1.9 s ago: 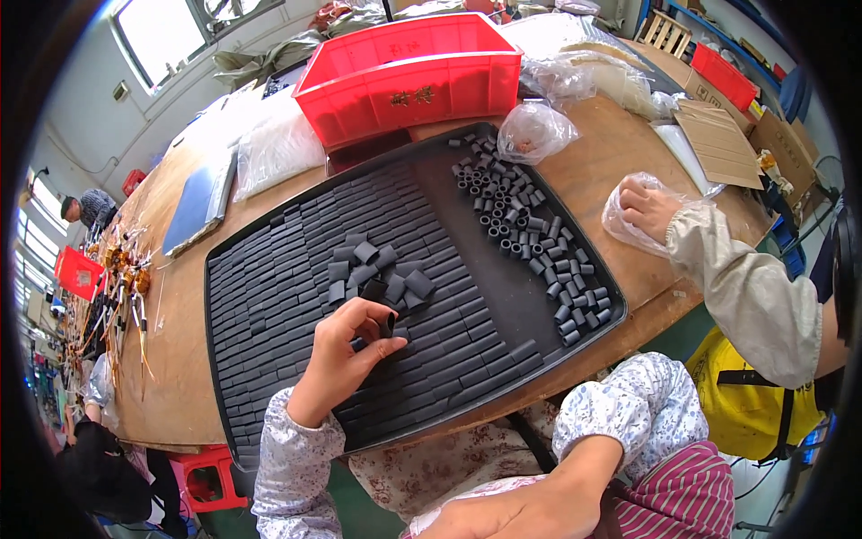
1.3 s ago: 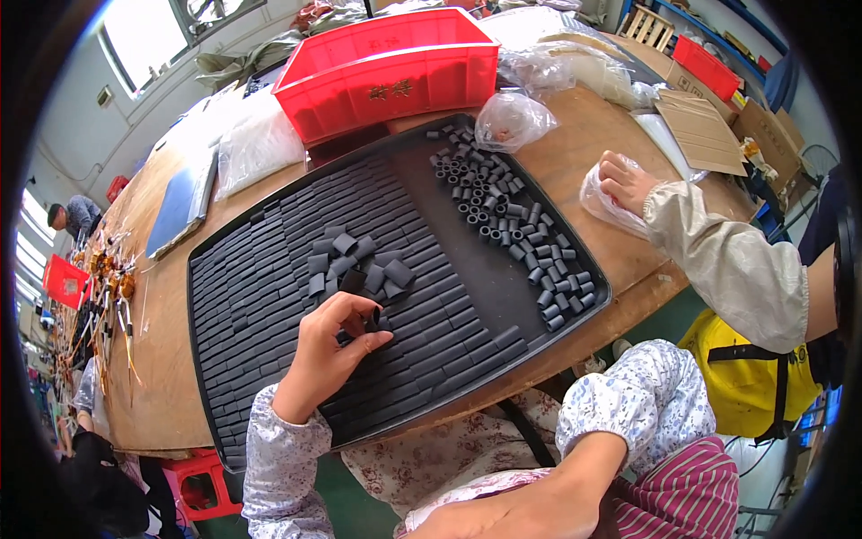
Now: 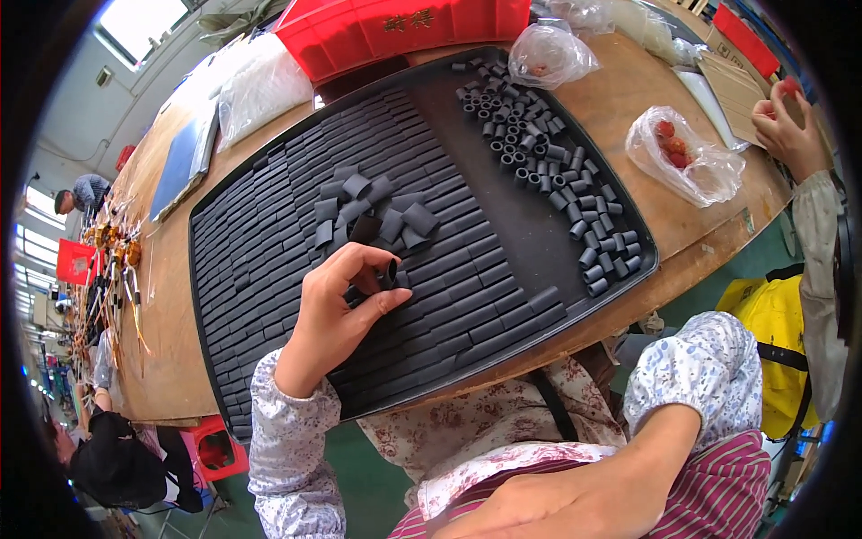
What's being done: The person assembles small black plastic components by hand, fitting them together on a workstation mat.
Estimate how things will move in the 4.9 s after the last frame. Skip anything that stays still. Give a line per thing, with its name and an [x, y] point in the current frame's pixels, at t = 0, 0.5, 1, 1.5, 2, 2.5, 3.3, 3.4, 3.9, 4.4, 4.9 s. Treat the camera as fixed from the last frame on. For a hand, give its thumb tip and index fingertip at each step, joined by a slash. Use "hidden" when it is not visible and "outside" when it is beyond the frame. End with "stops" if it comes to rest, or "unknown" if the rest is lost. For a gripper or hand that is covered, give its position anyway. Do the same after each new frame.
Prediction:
flat black rubber sleeve: [392, 272] [387, 277] [393, 273] [466, 252] [471, 268] [487, 279] [540, 285] stops
small black plastic tube: hidden hidden hidden [483, 215] [477, 247] [489, 271] hidden hidden hidden hidden hidden
flat black rubber sleeve: hidden hidden hidden hidden hidden hidden [397, 288] [395, 289] [389, 292] [510, 269] [510, 279]
left hand: [406, 297]/[390, 267] [409, 297]/[394, 266] [409, 296]/[394, 266] [480, 274]/[471, 254] [482, 284]/[476, 262] [483, 290]/[481, 275] [536, 300]/[543, 261] [492, 296]/[498, 252] [402, 301]/[389, 286] [516, 275]/[506, 259] [512, 293]/[509, 278]
right hand: [794, 91]/[783, 80] [469, 154]/[475, 167] [526, 164]/[526, 147] [494, 215]/[494, 201] [487, 246]/[483, 233] [516, 287]/[509, 263] [559, 376]/[556, 342] [559, 371]/[555, 342] [555, 352]/[548, 336] [577, 224]/[579, 211] [529, 193]/[540, 181]

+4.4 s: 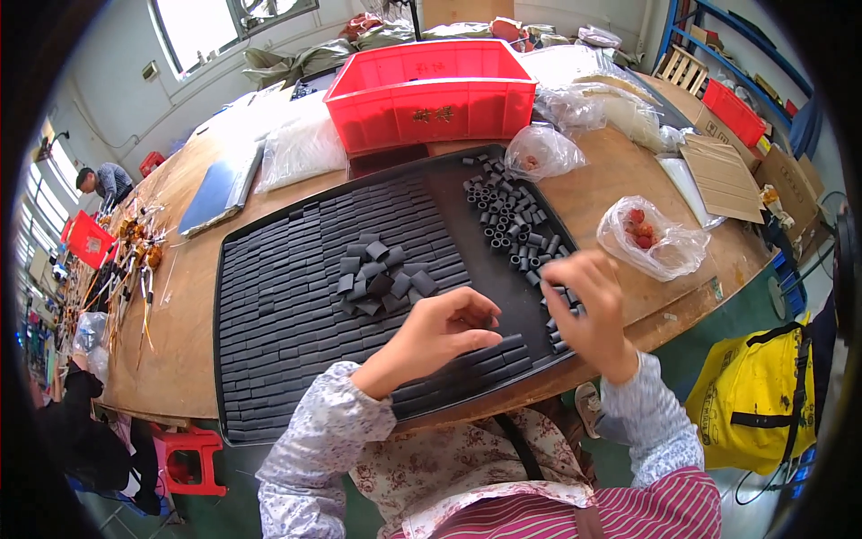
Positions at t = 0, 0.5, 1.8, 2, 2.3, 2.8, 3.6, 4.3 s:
flat black rubber sleeve: [492, 323] [492, 333] [485, 334] [490, 335] [515, 309] hidden hidden hidden
small black plastic tube: hidden [530, 263] [486, 328] hidden hidden hidden hidden hidden
left hand: [496, 329]/[490, 318] [493, 345]/[492, 334] [479, 340]/[480, 335] [479, 345]/[485, 335] [513, 320]/[514, 306] [514, 346]/[513, 327] [501, 344]/[514, 309] [504, 342]/[517, 307]
right hand: [548, 293]/[548, 282] [515, 270]/[524, 260] [495, 335]/[500, 325] [499, 353]/[504, 340] [523, 443]/[521, 434] [565, 437]/[560, 428] [641, 212]/[659, 202] [650, 212]/[671, 193]

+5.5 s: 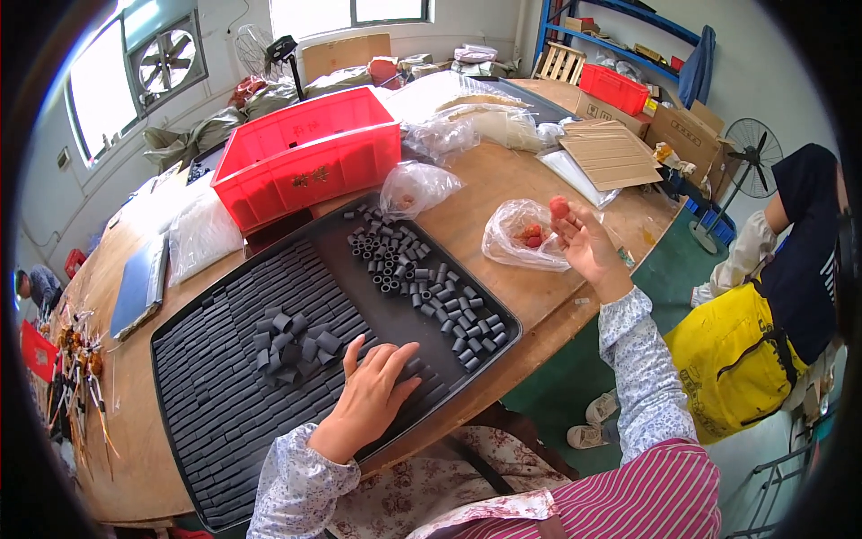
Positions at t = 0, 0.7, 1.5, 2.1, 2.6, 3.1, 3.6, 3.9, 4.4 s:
red lychee fruit: [559, 208] [521, 252] [460, 532] hidden hidden hidden hidden hidden hidden
flat black rubber sleeve: hidden hidden hidden [292, 361] [291, 358] [316, 362] [328, 367] [322, 365] [339, 368]
left hand: [413, 382]/[417, 347] [313, 360]/[306, 335] [309, 364]/[306, 338] [300, 367]/[286, 359] [299, 361]/[286, 358] [329, 366]/[313, 378] [341, 382]/[336, 359] [337, 383]/[330, 357] [350, 384]/[345, 362]
right hand: [575, 208]/[561, 202] [543, 238]/[495, 241] [507, 526]/[435, 488] outside/[464, 519] outside/[457, 524] [369, 247]/[373, 234] [360, 290]/[357, 288] [451, 272]/[453, 266] [492, 284]/[491, 259]

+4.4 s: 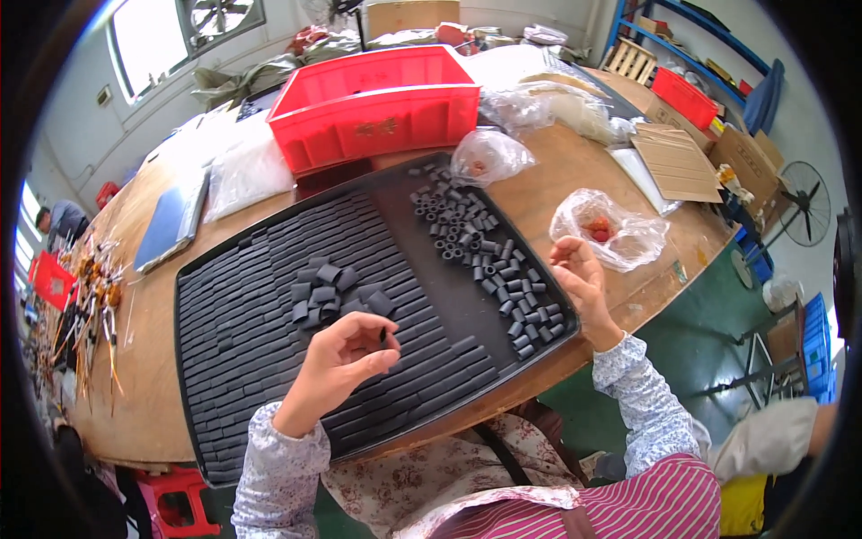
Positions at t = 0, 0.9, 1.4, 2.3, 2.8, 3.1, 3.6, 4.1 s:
flat black rubber sleeve: [384, 336] [373, 302] [451, 280] [426, 304] [410, 299] [419, 309] stops
left hand: [394, 355]/[392, 329] [385, 316]/[381, 299] [459, 297]/[452, 288] [435, 316]/[436, 301] [417, 314]/[413, 293] [426, 325]/[421, 304] [432, 331]/[429, 310] [434, 323]/[429, 307]
right hand: [556, 271]/[557, 244] [589, 258]/[580, 242] [565, 396]/[554, 380] [519, 443]/[494, 436] [457, 225]/[454, 202] [449, 258]/[443, 239] [448, 275]/[443, 257] [445, 274]/[442, 255]

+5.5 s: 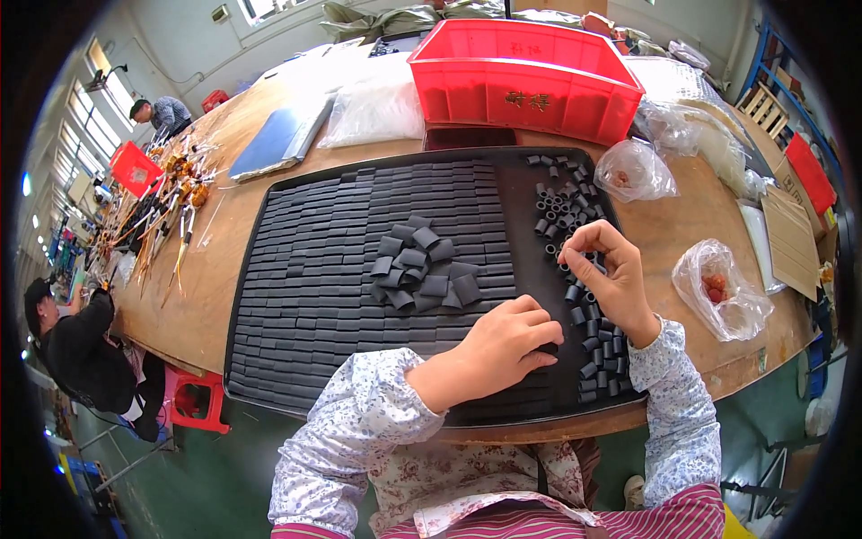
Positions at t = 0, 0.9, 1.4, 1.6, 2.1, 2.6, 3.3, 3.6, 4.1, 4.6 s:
flat black rubber sleeve: [547, 349] hidden hidden hidden hidden hidden [527, 350] stops
flat black rubber sleeve: hidden [468, 283] [503, 299] [493, 289] [506, 298] [492, 308] [481, 314] [478, 317] stops
left hand: [550, 365]/[553, 344] [475, 302]/[469, 277] [501, 309]/[498, 294] [499, 306]/[484, 301] [510, 314]/[507, 287] [498, 326]/[502, 295] [483, 339]/[490, 305] [479, 338]/[484, 307] [480, 340]/[486, 310] [481, 344]/[487, 314]
right hand: [568, 256]/[571, 251] [574, 253]/[578, 241] [576, 255]/[578, 247] [576, 256]/[578, 249] [575, 256]/[578, 249] [558, 268]/[562, 260] [548, 277]/[551, 268] stops

